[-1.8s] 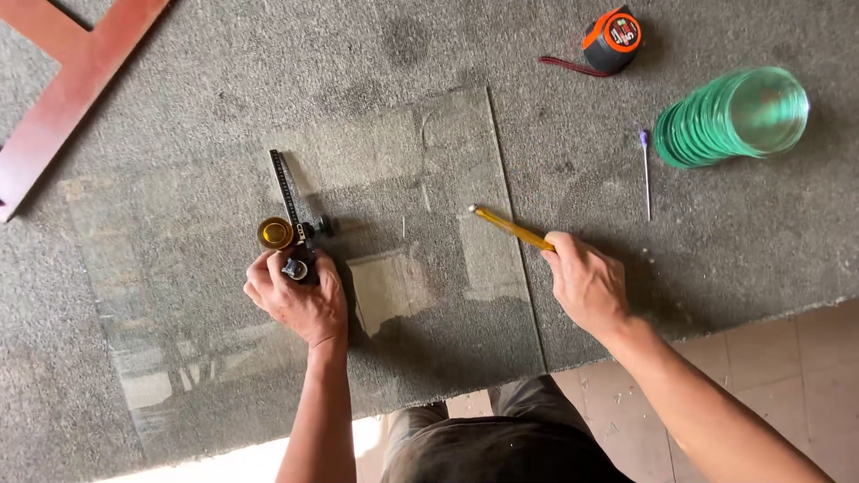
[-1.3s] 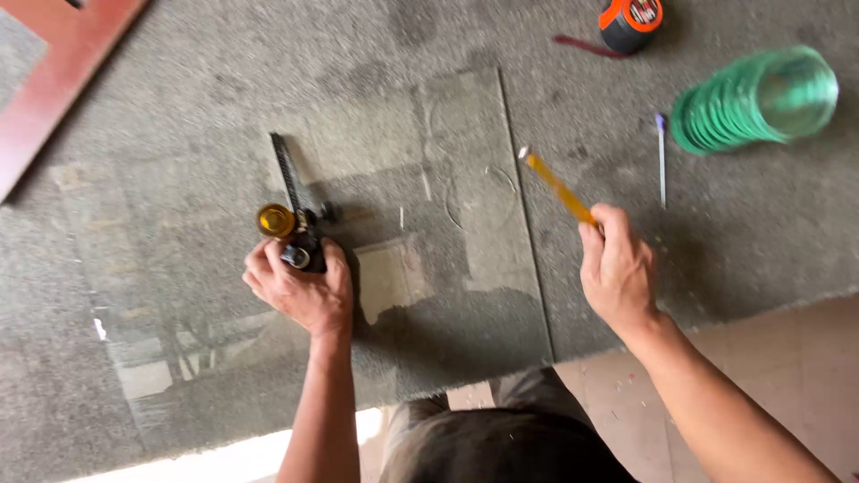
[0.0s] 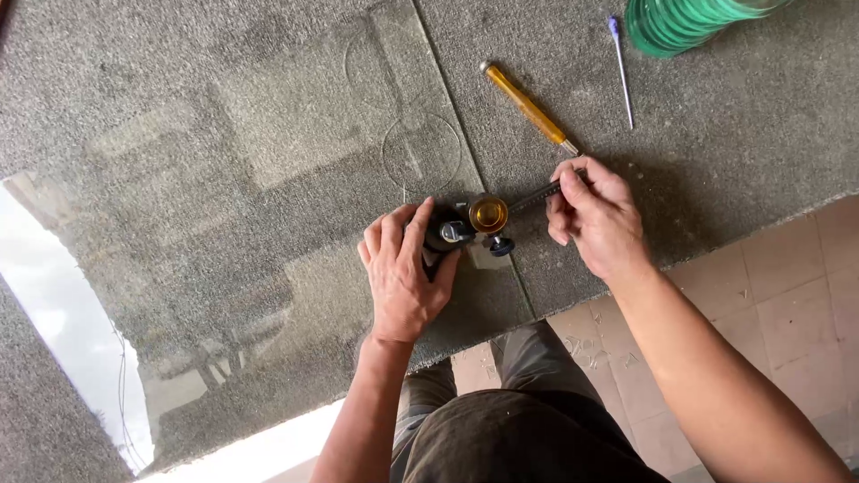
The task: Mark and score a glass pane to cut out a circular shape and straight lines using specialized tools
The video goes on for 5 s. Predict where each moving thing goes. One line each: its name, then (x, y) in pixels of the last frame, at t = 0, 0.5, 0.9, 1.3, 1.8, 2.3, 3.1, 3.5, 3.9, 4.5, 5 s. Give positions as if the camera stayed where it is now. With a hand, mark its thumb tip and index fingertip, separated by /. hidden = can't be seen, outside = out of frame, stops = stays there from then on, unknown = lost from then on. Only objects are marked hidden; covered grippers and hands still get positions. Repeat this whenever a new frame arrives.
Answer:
black circle glass cutter with amber knob: (489, 221) (493, 219) (498, 225) (499, 235) (496, 250) (502, 232) (449, 200) (487, 205) (504, 220) (463, 224) (458, 230)
left hand: (455, 256)/(432, 201) (480, 257)/(437, 204) (476, 251)/(440, 214) (445, 239)/(441, 211) (430, 247)/(439, 230) (455, 254)/(444, 210) (464, 249)/(438, 212) (470, 249)/(436, 210) (475, 253)/(442, 204) (469, 259)/(443, 207) (474, 253)/(445, 207)
right hand: (566, 170)/(553, 178) (570, 165)/(558, 171) (568, 184)/(566, 180) (577, 198)/(574, 196) (583, 227)/(585, 216) (582, 193)/(583, 191) (422, 110)/(405, 102) (540, 133)/(543, 126) (574, 179)/(577, 173) (441, 246)/(447, 226) (445, 217)/(466, 231)

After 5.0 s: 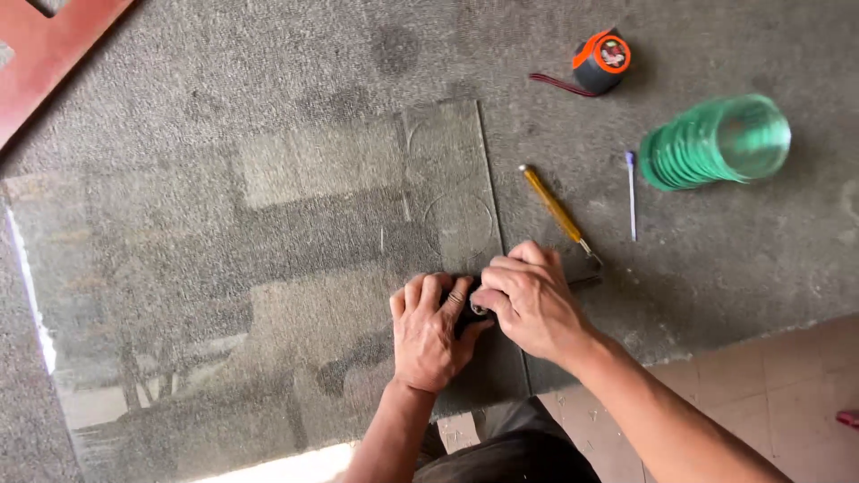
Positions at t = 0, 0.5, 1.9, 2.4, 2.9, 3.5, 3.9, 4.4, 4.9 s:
black circle glass cutter with amber knob: (481, 303) (517, 304) (521, 298) stops
purple-tipped oil swab: (632, 196) (632, 196) (631, 191) (573, 220) (536, 276) (491, 261) (461, 337) (512, 326) (653, 275)
left hand: (489, 326)/(472, 279) (419, 329)/(375, 282) (316, 268)/(263, 249) stops
right hand: (474, 290)/(490, 306) (570, 300)/(572, 302) (621, 224)/(627, 221) (597, 218)/(597, 222) (578, 257)/(564, 270) (539, 240)/(545, 258) (482, 364)/(480, 359) (531, 350)/(525, 358) (667, 301)/(666, 301)

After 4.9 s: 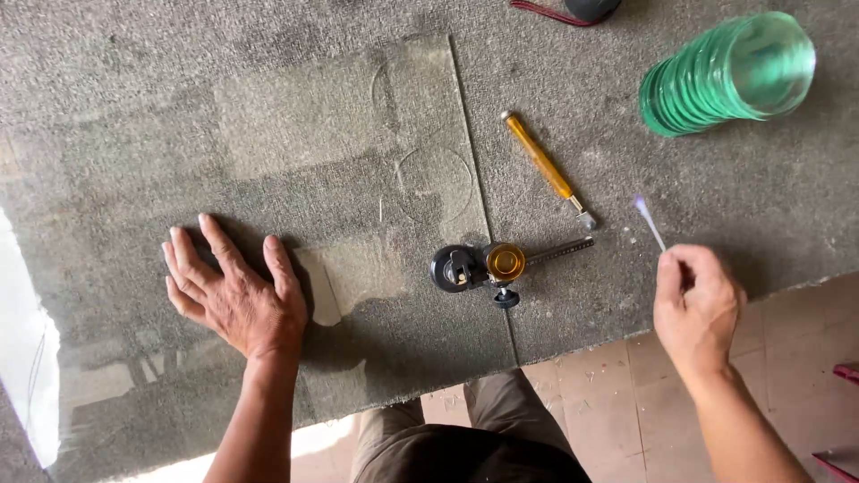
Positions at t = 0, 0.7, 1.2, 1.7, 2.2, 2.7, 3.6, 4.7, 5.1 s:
black circle glass cutter with amber knob: (503, 264) (512, 267) (459, 315) (407, 347) (436, 257) (500, 231) (509, 262) (474, 280) (491, 303)
purple-tipped oil swab: (655, 231) (630, 216) stops
left hand: (274, 238)/(203, 217) (276, 238)/(212, 218) (272, 237)/(206, 215) (273, 233)/(207, 214) (276, 236)/(207, 216) (276, 232)/(206, 212) (283, 233)/(212, 212) (467, 288)/(457, 246) (470, 343)/(464, 320)
right hand: (670, 260)/(668, 259) (544, 262)/(551, 254) (433, 351)/(443, 370) (413, 327)/(432, 334) (398, 244)/(426, 185) (507, 205)/(570, 160) (515, 262)/(581, 243) (451, 282)/(460, 269) (544, 181)/(569, 166)

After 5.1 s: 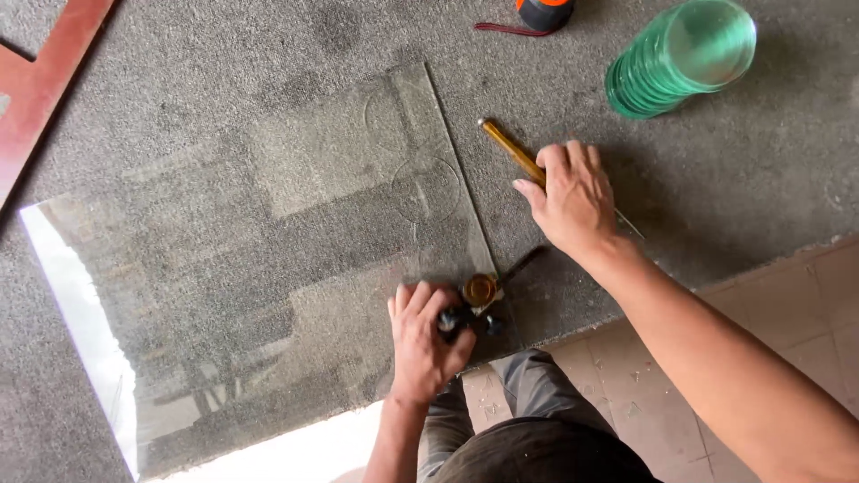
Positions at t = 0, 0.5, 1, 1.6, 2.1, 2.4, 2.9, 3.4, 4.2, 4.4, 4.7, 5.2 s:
black circle glass cutter with amber knob: (481, 295) (286, 312) (293, 313) (494, 349) (506, 327) (507, 325) (518, 318) (474, 306) (501, 375) (484, 391) (496, 371) (512, 342)
yellow-handled glass cutter: (523, 158) (500, 273) (518, 244) (567, 191) stops
left hand: (467, 334)/(458, 313) (316, 335)/(291, 334) (325, 340)/(302, 334) (475, 386)/(473, 369) (475, 369)/(464, 304) (484, 360)/(468, 309) (497, 352)/(466, 308) (470, 343)/(450, 311) (475, 350)/(476, 307) (470, 345)/(475, 307) unknown
right hand: (522, 183)/(542, 167) (523, 287)/(522, 279) (543, 260)/(548, 257) (541, 313)/(540, 324) (558, 286)/(559, 288) (556, 283)/(558, 285) (561, 275)/(562, 269) (453, 242)/(437, 220) (528, 432)/(525, 441) (490, 449)/(492, 448) unknown

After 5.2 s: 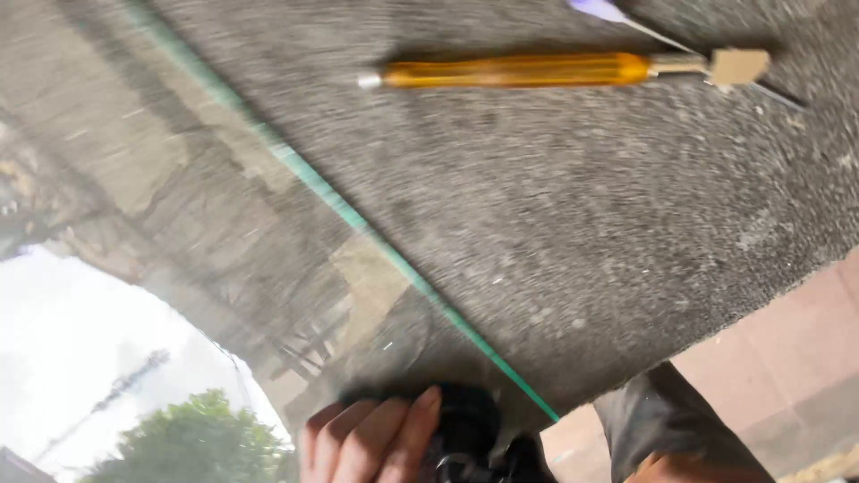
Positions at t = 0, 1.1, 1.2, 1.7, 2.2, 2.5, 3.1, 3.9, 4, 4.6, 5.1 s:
black circle glass cutter with amber knob: (517, 463) (553, 433) (548, 438) outside outside outside (513, 454) (497, 474) outside outside (501, 475)
left hand: (424, 445)/(430, 391) outside/(416, 392) outside/(415, 402) outside outside outside outside/(385, 430) (455, 467)/(394, 401) (458, 482)/(389, 402) (477, 442)/(410, 392) (299, 471)/outside

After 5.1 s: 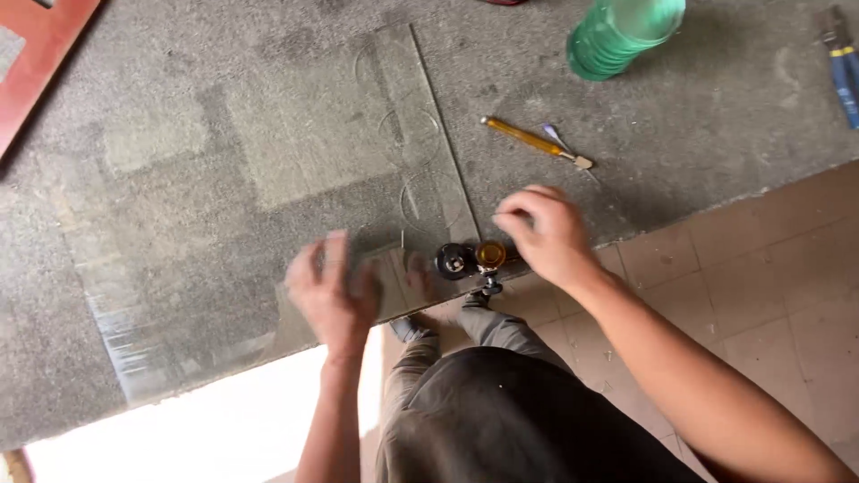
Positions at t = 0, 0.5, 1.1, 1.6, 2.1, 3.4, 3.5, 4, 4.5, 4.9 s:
purple-tipped oil swab: (569, 152) (560, 151) (543, 309) (490, 305) (440, 293) (496, 219) (497, 226) (453, 229) (500, 227) (595, 125)
left hand: (370, 272)/(343, 237) (303, 246)/(226, 248) (296, 247)/(225, 250) (300, 245)/(237, 244) (302, 244)/(239, 242) (468, 276)/(460, 256) (465, 277)/(460, 247) (316, 256)/(270, 248) (324, 249)/(265, 244) (292, 235)/(250, 237)
right hand: (491, 220)/(494, 217) (589, 180)/(590, 179) (572, 324)/(566, 324) (498, 325)/(493, 326) (455, 320)/(449, 321) (532, 212)/(521, 213) (521, 213)/(503, 212) (486, 205)/(472, 213) (532, 200)/(526, 214) (611, 148)/(608, 155)

